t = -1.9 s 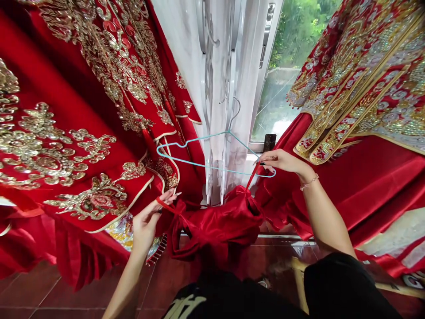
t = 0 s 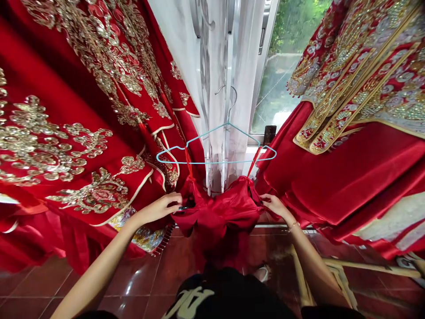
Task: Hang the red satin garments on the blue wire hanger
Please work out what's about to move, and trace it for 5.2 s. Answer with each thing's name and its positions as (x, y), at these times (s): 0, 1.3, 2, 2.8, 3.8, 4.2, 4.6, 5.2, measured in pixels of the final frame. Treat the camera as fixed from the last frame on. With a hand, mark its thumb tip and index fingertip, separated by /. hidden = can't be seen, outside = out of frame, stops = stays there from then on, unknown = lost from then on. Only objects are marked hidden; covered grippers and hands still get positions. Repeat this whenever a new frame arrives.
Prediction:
red satin dress: (219, 217) (223, 207) (219, 203) (215, 205) (221, 201) (219, 196) (220, 194) (224, 198)
left hand: (182, 204)/(175, 210) (167, 154)/(161, 156) (171, 143)/(162, 143) (189, 148)/(191, 142) (163, 165)/(157, 167) unknown
right hand: (261, 202)/(257, 198) (280, 161)/(285, 149) (275, 154)/(271, 152) (275, 150)/(271, 149) (283, 156)/(277, 149) (276, 147)/(271, 147) (276, 146)/(271, 145) (277, 155)/(269, 142)

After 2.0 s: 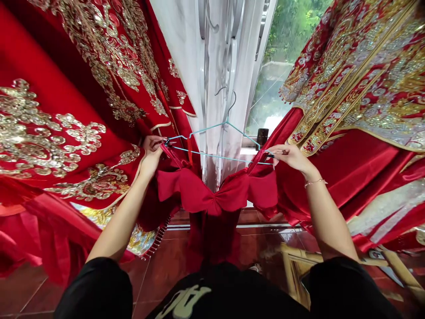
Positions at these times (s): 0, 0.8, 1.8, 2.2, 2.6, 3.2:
left hand: (169, 141)/(159, 140) (186, 146)/(189, 141) (160, 163)/(153, 165) unknown
right hand: (270, 155)/(266, 153) (270, 152)/(265, 151) (276, 157)/(271, 151) (270, 149)/(265, 149) (270, 148)/(265, 147) (271, 157)/(264, 144)

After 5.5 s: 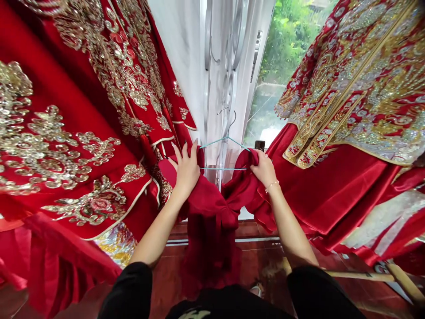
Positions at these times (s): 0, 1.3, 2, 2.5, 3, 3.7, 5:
red satin dress: (214, 213) (214, 213) (214, 213) (220, 212) (221, 214) (219, 216) (216, 255)
left hand: (193, 165)/(196, 140) (187, 169)/(196, 142) (187, 168)/(195, 143) (184, 165)/(191, 142) (187, 164)/(190, 142) (162, 166)/(171, 163) (184, 248)/(185, 250)
right hand: (252, 164)/(249, 148) (258, 172)/(249, 158) (258, 168)/(257, 158) (263, 169)/(257, 162) (263, 171)/(257, 161) (274, 184)/(267, 176) unknown

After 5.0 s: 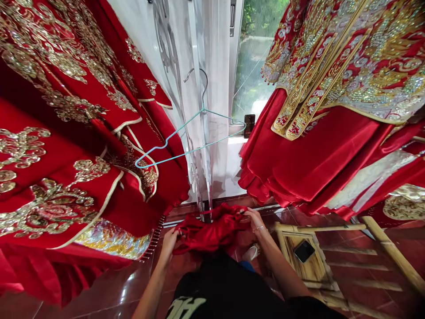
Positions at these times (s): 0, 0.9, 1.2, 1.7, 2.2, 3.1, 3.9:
red satin dress: (211, 232) (214, 230) (214, 232) (217, 234) (221, 232) (210, 232) (207, 232)
left hand: (180, 231)/(181, 232) (217, 212)/(213, 207) (215, 211)/(210, 206) (211, 215)/(210, 212) unknown

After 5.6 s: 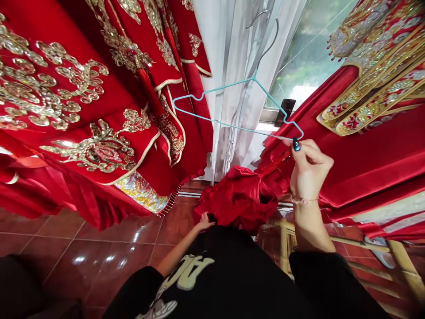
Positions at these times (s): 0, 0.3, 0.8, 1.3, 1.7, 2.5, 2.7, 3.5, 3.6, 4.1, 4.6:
red satin dress: (238, 200) (239, 195) (241, 200) (245, 201) (247, 202) (239, 194) (234, 193) (225, 191) (227, 193) (225, 193) (229, 190)
blue wire hanger: (244, 105) (244, 105) (244, 105) (244, 105) (244, 105) (251, 105) (249, 106) (261, 111) (263, 112) (257, 112) (249, 112)
left hand: (216, 212)/(213, 208) (198, 208)/(200, 205) (189, 195)/(192, 196) (192, 190)/(188, 196) (188, 188)/(186, 190) (193, 189)/(192, 188) (193, 175)/(193, 175) (173, 106)/(180, 113) (178, 105)/(184, 110) (182, 103)/(188, 108) (153, 82)/(168, 71)
right hand: (291, 145)/(286, 146) (319, 131)/(316, 133) (315, 144)/(314, 149) (324, 164)/(317, 163) (320, 166)/(316, 152) (289, 138)/(280, 138) (289, 136)/(281, 136) (318, 124)/(302, 128) (322, 124)/(305, 127) (313, 129)/(298, 131) (302, 131)/(288, 130)

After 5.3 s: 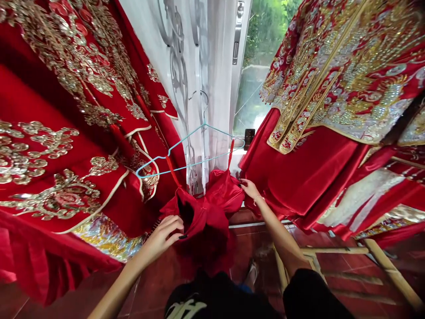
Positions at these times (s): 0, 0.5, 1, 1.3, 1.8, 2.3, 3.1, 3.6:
red satin dress: (207, 217) (209, 213) (206, 213) (201, 210) (202, 202) (201, 202) (197, 204) (202, 202)
left hand: (182, 231)/(180, 235) (165, 228)/(160, 228) unknown
right hand: (242, 184)/(239, 180) (245, 182)/(245, 181) (254, 180)/(255, 172) (257, 174)/(260, 161) (250, 154)/(274, 128) (242, 154)/(233, 144) (247, 151)/(242, 153) (253, 161)/(254, 144)

